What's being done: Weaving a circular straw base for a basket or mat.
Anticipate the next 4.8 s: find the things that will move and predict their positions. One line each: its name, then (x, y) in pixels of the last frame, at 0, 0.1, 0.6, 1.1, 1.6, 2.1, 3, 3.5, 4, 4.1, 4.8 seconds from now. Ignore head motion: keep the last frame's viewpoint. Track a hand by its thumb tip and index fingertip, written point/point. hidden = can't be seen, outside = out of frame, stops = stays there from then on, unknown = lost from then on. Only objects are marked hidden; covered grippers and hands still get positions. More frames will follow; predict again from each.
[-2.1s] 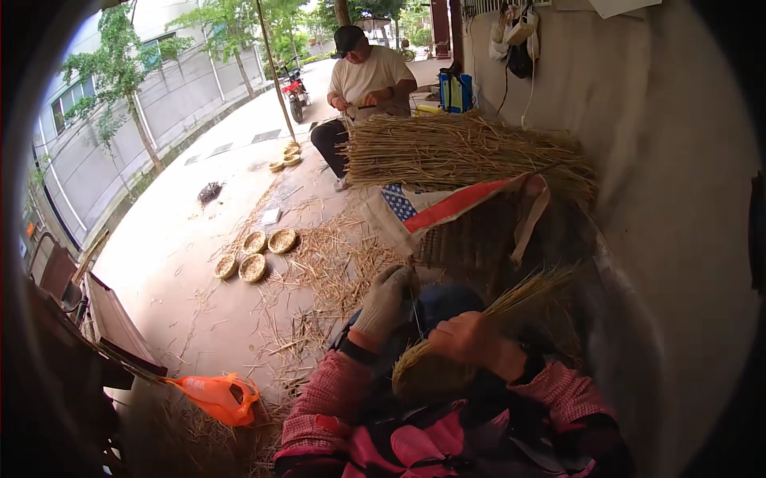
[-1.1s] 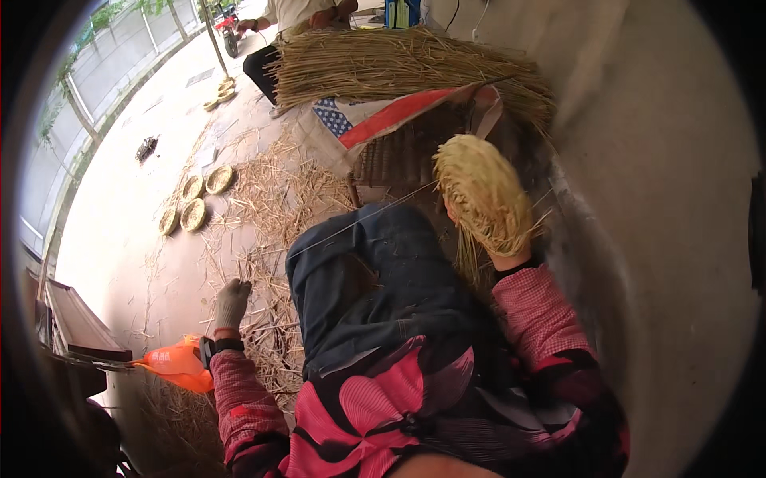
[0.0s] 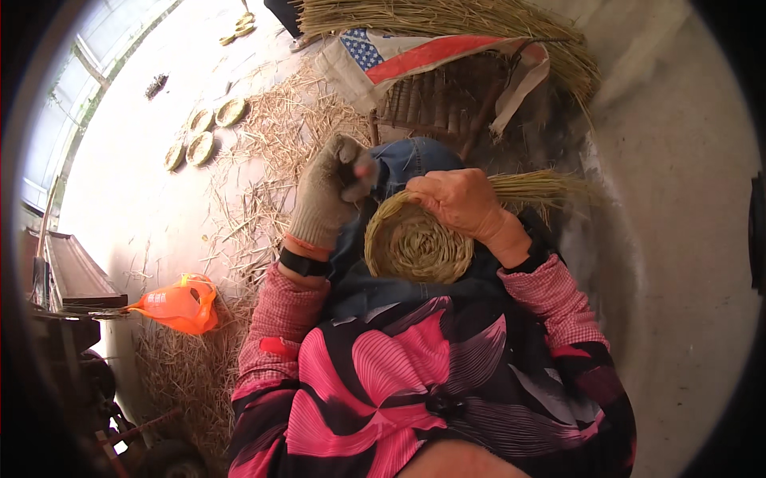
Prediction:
coiled straw basket: (419, 238) (419, 240) (418, 242) (412, 236) (412, 235) (414, 237) (433, 235) (433, 232) (429, 232) (427, 232) (421, 238)
metal needle with thread: (369, 174) (367, 193) (406, 195) (361, 195) (389, 215) (411, 201) (458, 171) (459, 165) (449, 165) (444, 163) (434, 168)
left hand: (347, 142)/(351, 164) (343, 151)/(345, 174) (395, 214)/(388, 200) (324, 201)/(330, 195) (371, 234)/(368, 226) (389, 225)/(386, 216) (241, 218)/(235, 205) (221, 252)/(220, 254) (376, 204)/(382, 204) (388, 198)/(391, 196) (381, 191)/(384, 170)
right hand: (410, 198)/(418, 190) (411, 199)/(418, 194) (420, 199)/(432, 192) (425, 197)/(434, 196) (420, 194)/(432, 194) (418, 197)/(427, 197) (449, 192)/(460, 190) (448, 189)/(457, 185) (440, 187)/(449, 187) (438, 187)/(446, 188) (413, 206)/(433, 195)

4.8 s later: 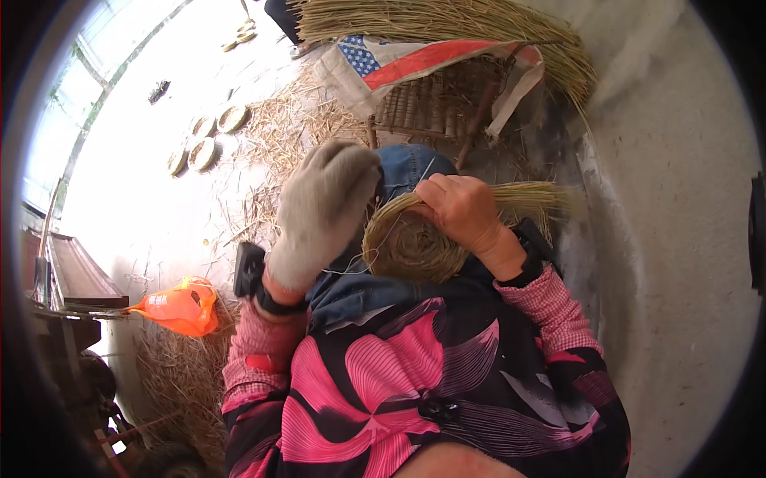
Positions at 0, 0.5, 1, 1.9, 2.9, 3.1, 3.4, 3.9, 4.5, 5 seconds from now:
coiled straw basket: (415, 239) (406, 241) (433, 231) (422, 237) (417, 236) (418, 236) (418, 237) (413, 243) (404, 243) (412, 238)
metal needle with thread: (427, 170) (376, 152) (364, 211) (149, 256) (391, 212) (391, 213) (394, 214) (402, 197) (414, 173) (419, 172)
left hand: (374, 192)/(377, 172) (378, 132)/(386, 143) (337, 205)/(335, 197) (154, 261)/(159, 270) (375, 234)/(372, 220) (377, 234)/(373, 222) (375, 236)/(374, 223) (438, 228)/(442, 179) (364, 194)/(367, 192) (402, 248)/(411, 213)
right hand: (407, 208)/(427, 196) (396, 214)/(415, 204) (424, 194)/(443, 184) (430, 201)/(444, 195) (422, 195)/(432, 192) (421, 195)/(433, 192) (420, 196)/(433, 193) (419, 207)/(424, 200) (416, 206)/(426, 204) (412, 198)/(424, 195)

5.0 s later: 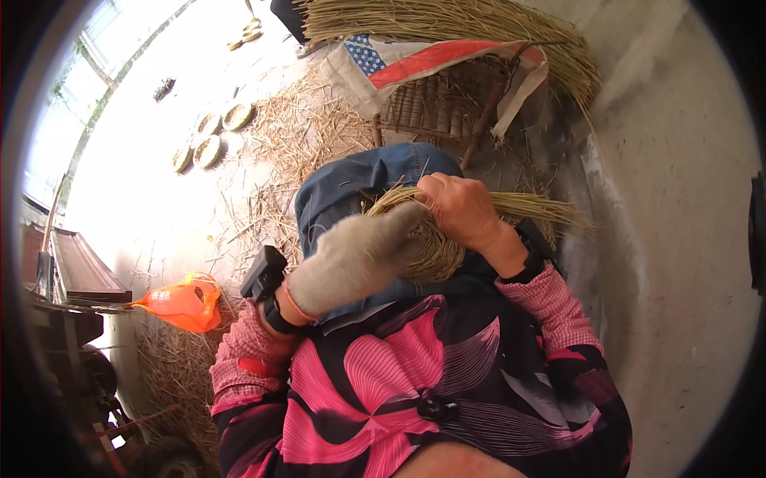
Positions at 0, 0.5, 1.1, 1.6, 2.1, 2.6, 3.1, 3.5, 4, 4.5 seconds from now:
metal needle with thread: (424, 170) (426, 167) (352, 127) (250, 198) (173, 228) (412, 217) (389, 215) (393, 212) (399, 208) (411, 193)
left hand: (406, 244)/(416, 210) (363, 185)/(367, 160) (333, 89)/(345, 97) (228, 195)/(235, 197) (171, 225)/(176, 233) (405, 219)/(395, 204) (388, 222)/(383, 210) (184, 250)/(180, 251) (381, 231)/(384, 220) (391, 225)/(390, 216)
right hand: (417, 196)/(429, 193) (414, 198)/(430, 195) (412, 196)/(428, 189) (430, 192)/(447, 190) (425, 200)/(425, 190) (431, 201)/(432, 189) (427, 204)/(436, 201) (435, 192)/(443, 193) (425, 190)/(435, 190) (425, 194)/(433, 195)

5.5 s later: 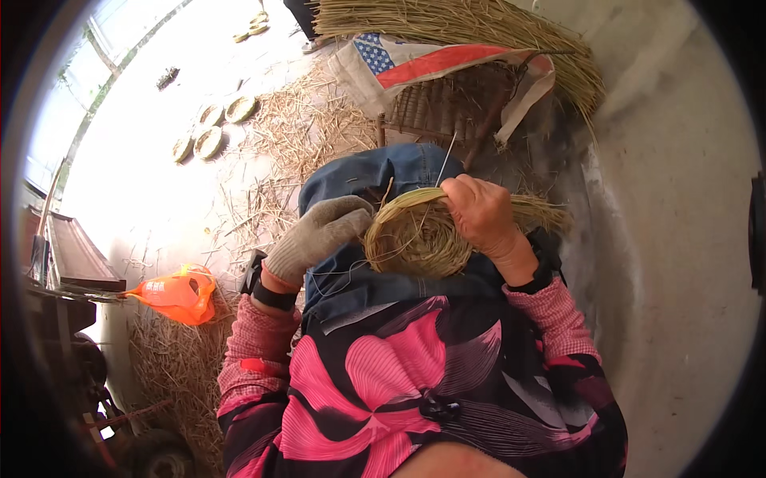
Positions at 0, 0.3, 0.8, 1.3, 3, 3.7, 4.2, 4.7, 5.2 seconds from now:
coiled straw basket: (418, 233) (413, 236) (416, 235) (403, 240) (423, 235) (422, 232) (422, 234) (417, 242) (409, 238)
metal needle with thread: (446, 159) (430, 160) (426, 160) (409, 157) (187, 232) (397, 205) (406, 194) (414, 184) (423, 173)
left hand: (369, 205)/(371, 205) (394, 191)/(388, 186) (409, 239)/(416, 221) (383, 182)/(388, 163) (185, 231)/(191, 240) (378, 228)/(388, 207) (385, 231)/(387, 213) (432, 199)/(436, 162) (373, 181)/(376, 190)
right hand: (440, 195)/(451, 193) (428, 196)/(438, 196) (420, 194)/(429, 190) (399, 211)/(419, 201) (435, 198)/(446, 191) (433, 192)/(441, 189) (431, 194)/(440, 193) (419, 205)/(423, 200) (425, 204)/(430, 200)

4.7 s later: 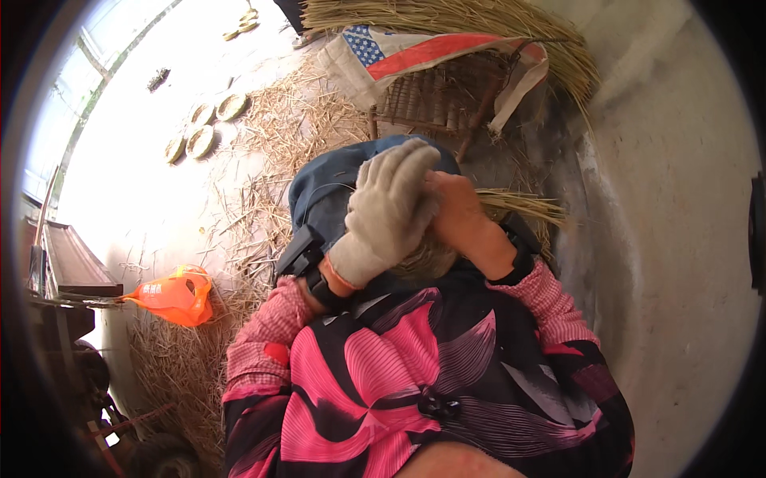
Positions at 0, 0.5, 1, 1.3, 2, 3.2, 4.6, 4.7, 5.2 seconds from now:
coiled straw basket: (410, 235) (402, 232) (409, 228) (399, 235) (422, 223) (421, 234) (415, 219) stops
metal needle with thread: (406, 176) (415, 164) (417, 156) (404, 160) (336, 206) (413, 221) hidden hidden (392, 198)
left hand: (424, 191)/(427, 153) (364, 175)/(367, 184) (390, 244)/(400, 224) (365, 164)/(366, 150) (317, 198)/(324, 187) (391, 213)/(391, 197) (206, 208)/(207, 208) (280, 208)/(283, 201) (372, 221)/(377, 206)
right hand: (412, 197)/(416, 192) (417, 197)/(423, 192) (401, 195)/(419, 187) (394, 206)/(411, 196) (420, 184)/(437, 177) (419, 202)/(424, 189) (432, 176)/(442, 174) (424, 179)/(435, 177) (422, 181)/(433, 179)

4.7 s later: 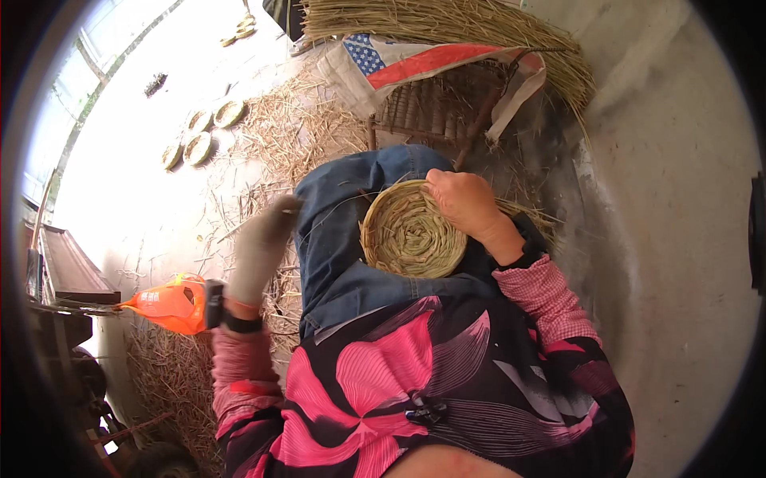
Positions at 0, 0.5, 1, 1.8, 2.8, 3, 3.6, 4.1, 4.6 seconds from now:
metal needle with thread: hidden (395, 207) (397, 209) (426, 168) (419, 164) (411, 167) (343, 112) hidden hidden
left hand: (283, 217)/(285, 210) (375, 231)/(381, 215) (378, 230)/(379, 216) (362, 181)/(363, 141) (383, 253)/(393, 223) (345, 171)/(341, 152) (339, 136)/(347, 121) (173, 201)/(178, 203) (172, 245)/(181, 251)
right hand: (426, 189)/(436, 187) (424, 191)/(435, 189) (423, 192)/(434, 190) (422, 199)/(431, 196) (402, 200)/(425, 192) (398, 203)/(421, 196) (408, 195)/(430, 187) (417, 196)/(434, 190) (416, 197)/(427, 197)

